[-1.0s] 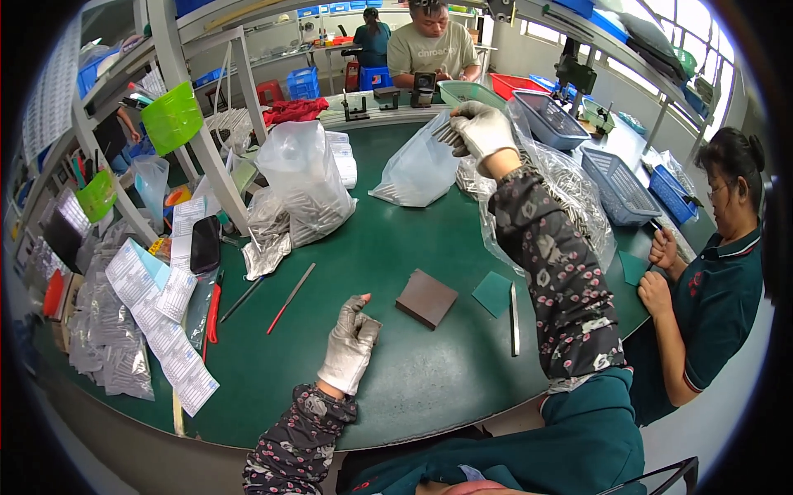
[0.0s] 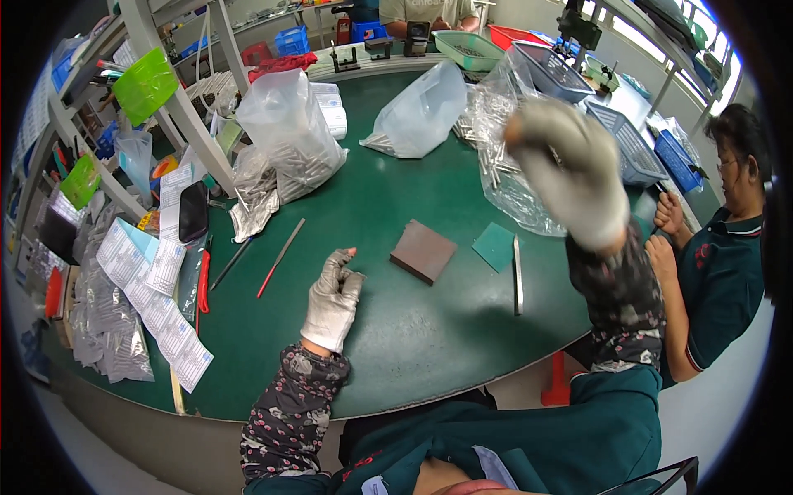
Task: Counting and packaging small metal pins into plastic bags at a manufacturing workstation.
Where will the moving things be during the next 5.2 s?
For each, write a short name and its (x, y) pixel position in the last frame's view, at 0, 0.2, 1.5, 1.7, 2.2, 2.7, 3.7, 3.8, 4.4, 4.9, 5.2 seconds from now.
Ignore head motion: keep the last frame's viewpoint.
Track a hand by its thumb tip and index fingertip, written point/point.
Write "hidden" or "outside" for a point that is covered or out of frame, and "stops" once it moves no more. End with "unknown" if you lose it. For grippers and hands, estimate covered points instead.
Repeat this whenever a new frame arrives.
flat steel scraper blade: (518, 275) (518, 275) (494, 302) (515, 305) (515, 305) (515, 305) (515, 305) (515, 305) (515, 305) (529, 297) (548, 278)
handful of metal pins: hidden hidden hidden hidden (565, 159) (550, 155) (509, 205) (500, 205) (442, 228) (462, 220) (468, 219)
left hand: (357, 277)/(351, 251) (350, 272)/(345, 246) (446, 261)/(447, 222) (458, 282)/(463, 242) (466, 287)/(466, 248) (467, 293)/(467, 251) (463, 273)/(458, 234) (460, 258)/(449, 210) (444, 266)/(417, 202) (458, 260)/(463, 221) (448, 240)/(456, 211)
right hand: (526, 149)/(510, 135) (586, 422)/(594, 412) (506, 310)/(491, 292) (536, 288)/(529, 277) (571, 161)/(572, 153) (541, 141)/(558, 140) (506, 189)/(508, 176) (495, 196)/(496, 186) (447, 248)/(430, 214) (540, 302)/(544, 297) (545, 271)/(550, 262)

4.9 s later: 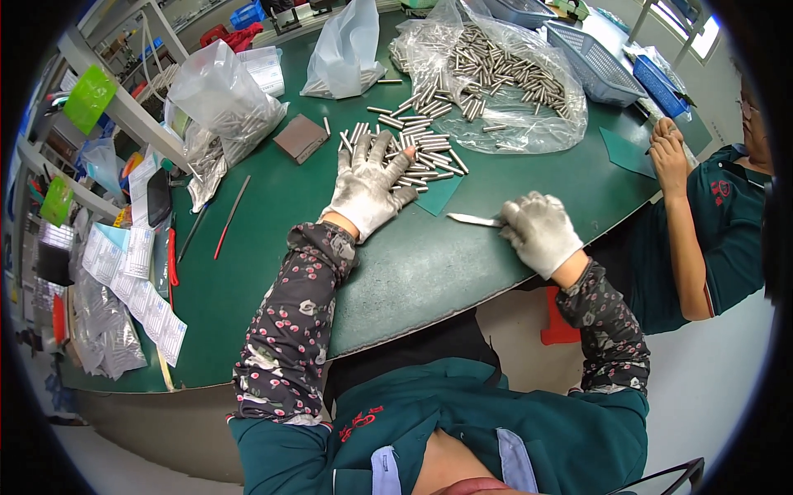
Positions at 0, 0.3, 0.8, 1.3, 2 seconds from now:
flat steel scraper blade: (493, 223) (510, 199) (524, 197) stops
single metal pin: hidden hidden (432, 182) (421, 201) (445, 191)
left hand: (412, 193)/(412, 151) (399, 174)/(402, 142) (396, 214)/(397, 190) (394, 224)/(395, 201) (404, 214)/(401, 200)
right hand: (509, 229)/(513, 222) (508, 193)/(512, 183) (453, 182)/(455, 177) (445, 195)/(443, 184) (458, 198)/(453, 191)

